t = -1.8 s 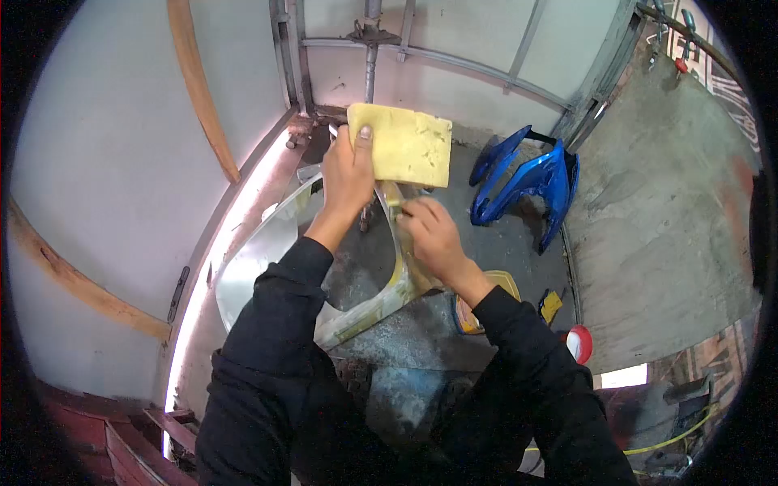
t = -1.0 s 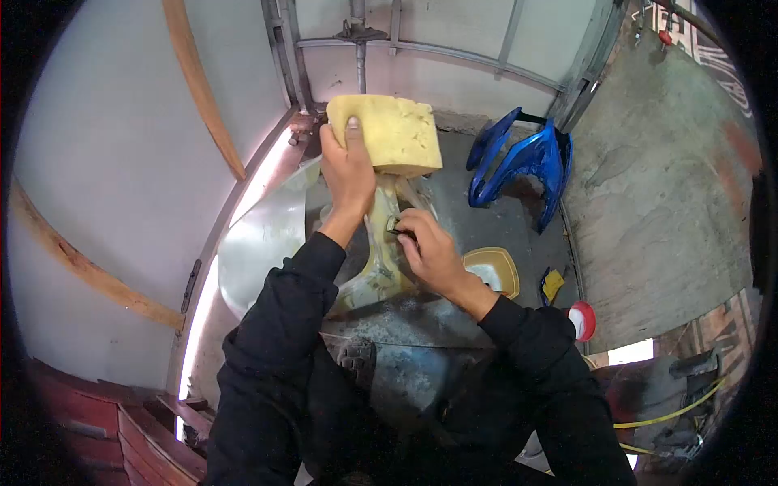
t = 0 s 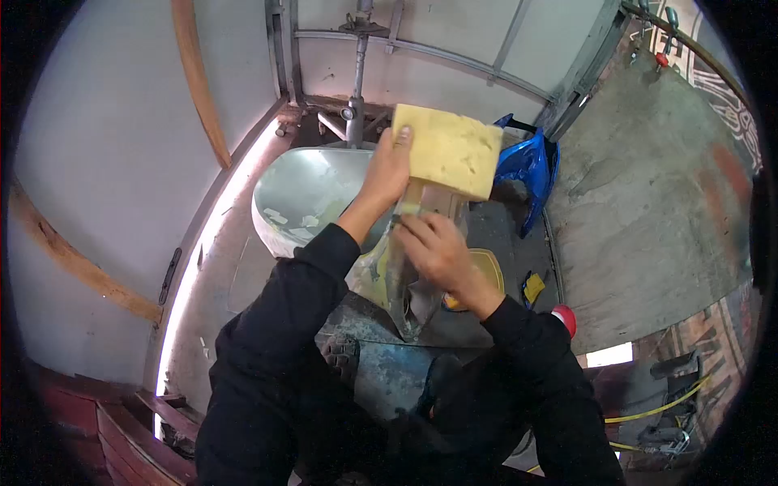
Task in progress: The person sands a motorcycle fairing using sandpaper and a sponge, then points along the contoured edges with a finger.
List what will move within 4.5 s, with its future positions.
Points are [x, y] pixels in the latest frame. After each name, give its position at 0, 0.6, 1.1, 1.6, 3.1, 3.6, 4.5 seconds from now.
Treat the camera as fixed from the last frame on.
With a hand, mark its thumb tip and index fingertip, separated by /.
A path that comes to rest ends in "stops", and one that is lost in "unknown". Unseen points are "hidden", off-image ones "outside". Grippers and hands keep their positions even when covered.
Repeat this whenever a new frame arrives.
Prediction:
yellow sponge: [446, 149] [388, 141] [434, 109] [436, 126] [379, 219] [384, 220] [387, 221]
small folded sandpaper: [397, 220] [399, 206] [409, 203] [409, 206] [408, 161] [414, 142] [412, 160]
silver motorcycle fairing with yellow filler patches: [371, 255] [360, 262] [373, 253] [364, 257] [342, 195] stops
left hand: [403, 126]/[406, 133] [359, 128]/[355, 141] [419, 105]/[427, 73] [434, 134]/[427, 98] [391, 258]/[371, 224] [393, 256]/[375, 221] [393, 261]/[380, 224]
right hand: [413, 243]/[404, 227] [418, 227]/[403, 213] [421, 224]/[405, 209] [422, 226]/[407, 212] [420, 187]/[407, 169] [427, 163]/[418, 142] [424, 182]/[414, 165]

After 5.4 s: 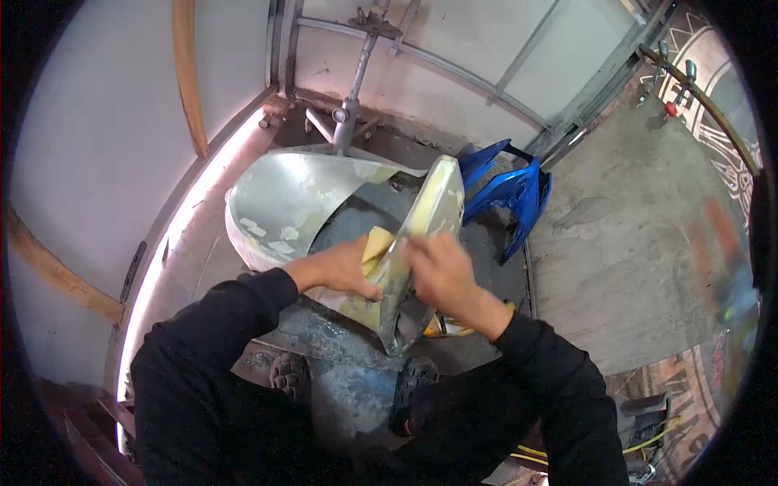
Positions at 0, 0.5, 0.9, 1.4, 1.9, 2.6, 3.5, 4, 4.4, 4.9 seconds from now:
yellow sponge: [377, 248] [377, 247] [373, 247] [383, 241] [386, 246] [386, 241] [391, 242] stops
small folded sandpaper: [406, 241] [423, 196] [406, 225] [417, 199] [423, 193] [420, 210] [432, 169] [446, 154] [420, 190] [433, 166]
left hand: [379, 298]/[366, 249] [381, 298]/[368, 251] [378, 289]/[361, 238] [379, 297]/[376, 246] [377, 307]/[377, 262] [381, 303]/[377, 256] stops
right hand: [413, 261]/[401, 242] [428, 225]/[418, 204] [424, 245]/[413, 229] [433, 222]/[417, 206] [433, 221]/[420, 203] [431, 227]/[423, 209] [438, 203]/[428, 185] [452, 179]/[445, 159] [432, 214]/[420, 197] [441, 194]/[433, 176]

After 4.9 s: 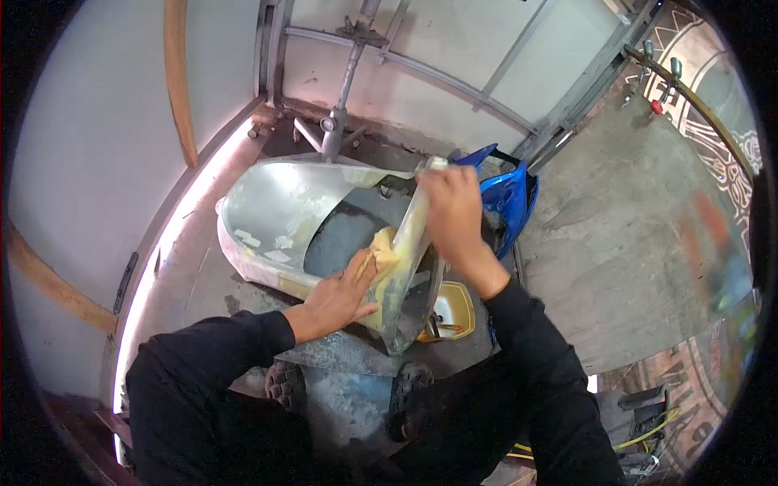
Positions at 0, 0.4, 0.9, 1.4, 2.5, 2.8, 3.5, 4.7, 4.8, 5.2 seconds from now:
small folded sandpaper: [421, 173] [412, 189] [409, 204] [414, 185] [411, 198] [408, 208] [421, 157] [413, 194] [425, 160] [418, 188]
right hand: [429, 200]/[421, 183] [424, 213]/[416, 197] [421, 223]/[409, 208] [423, 204]/[414, 190] [424, 217]/[412, 205] [422, 227]/[410, 216] [432, 173]/[426, 160] [424, 212]/[413, 199] [435, 176]/[426, 163] [430, 205]/[418, 191]

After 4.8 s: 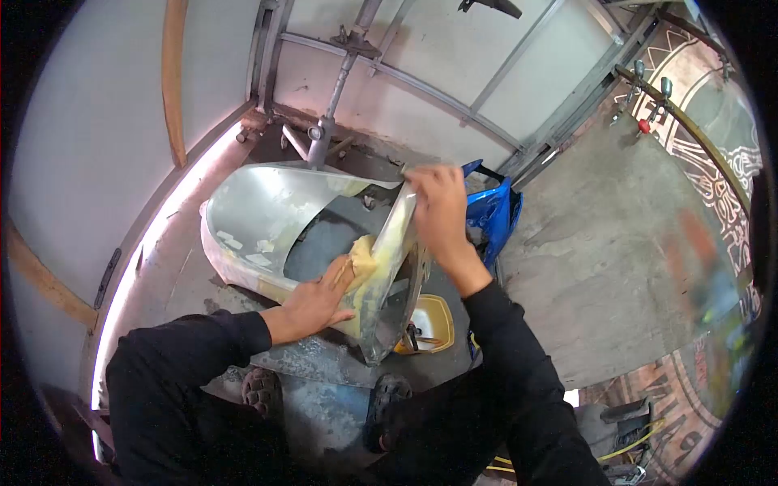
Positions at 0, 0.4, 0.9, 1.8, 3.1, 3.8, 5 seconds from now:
small folded sandpaper: [407, 171] [400, 199] [406, 199] [380, 212] [407, 171] [393, 192] [380, 221]
right hand: [417, 188]/[408, 174] [410, 216]/[399, 201] [411, 217]/[401, 205] [393, 229]/[378, 214] [418, 198]/[404, 187] [409, 209]/[397, 189] [396, 244]/[387, 226]

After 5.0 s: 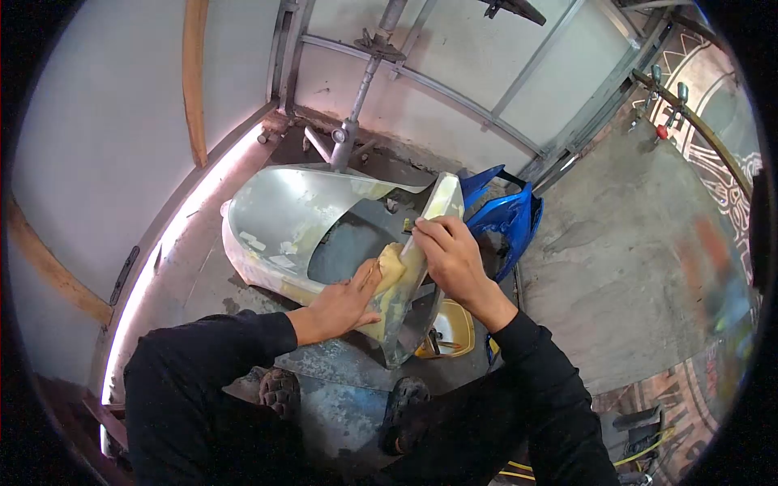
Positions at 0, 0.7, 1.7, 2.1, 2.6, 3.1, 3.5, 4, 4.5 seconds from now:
yellow sponge: [389, 265] [389, 266] [387, 191] [442, 219] [376, 280] [354, 274] [358, 285] stops
small folded sandpaper: [411, 226] [438, 171] [482, 205] [489, 210] [435, 212] [434, 209] [426, 219] [428, 212] [434, 189]
silver motorcycle fairing with yellow filler patches: [323, 225] [326, 225] [370, 304] [370, 304] [345, 225] [325, 224] stops
left hand: [376, 319]/[375, 270] [377, 320]/[375, 271] [373, 213]/[364, 191] [407, 243]/[423, 221] [355, 300]/[360, 279] [341, 313]/[350, 298] [338, 312]/[350, 287] [338, 309]/[350, 283] [339, 312]/[354, 281]
right hand: [426, 250]/[418, 231] [450, 190]/[443, 177] [490, 219]/[488, 207] [498, 223]/[496, 212] [447, 233]/[437, 214] [437, 232]/[429, 211] [436, 231]/[427, 213] [431, 231]/[423, 215] [437, 212]/[427, 191]

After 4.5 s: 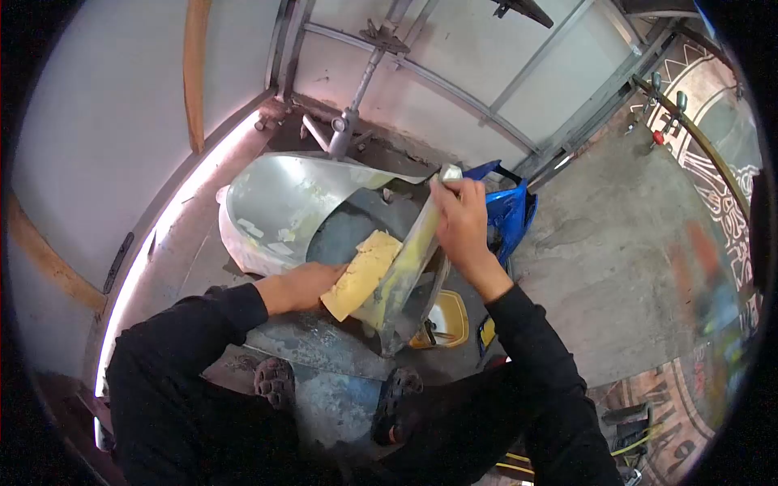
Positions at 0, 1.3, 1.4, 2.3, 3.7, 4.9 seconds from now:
small folded sandpaper: [439, 181] [412, 233] [411, 227] [428, 207] [437, 185] [404, 251]
left hand: [339, 300]/[354, 269] [330, 315]/[368, 287] [329, 314]/[369, 286] [333, 321]/[366, 286] stops
right hand: [441, 203]/[432, 183] [421, 253]/[411, 235] [426, 244]/[415, 224] [436, 228]/[426, 210] [443, 207]/[431, 185] [425, 265]/[410, 250]

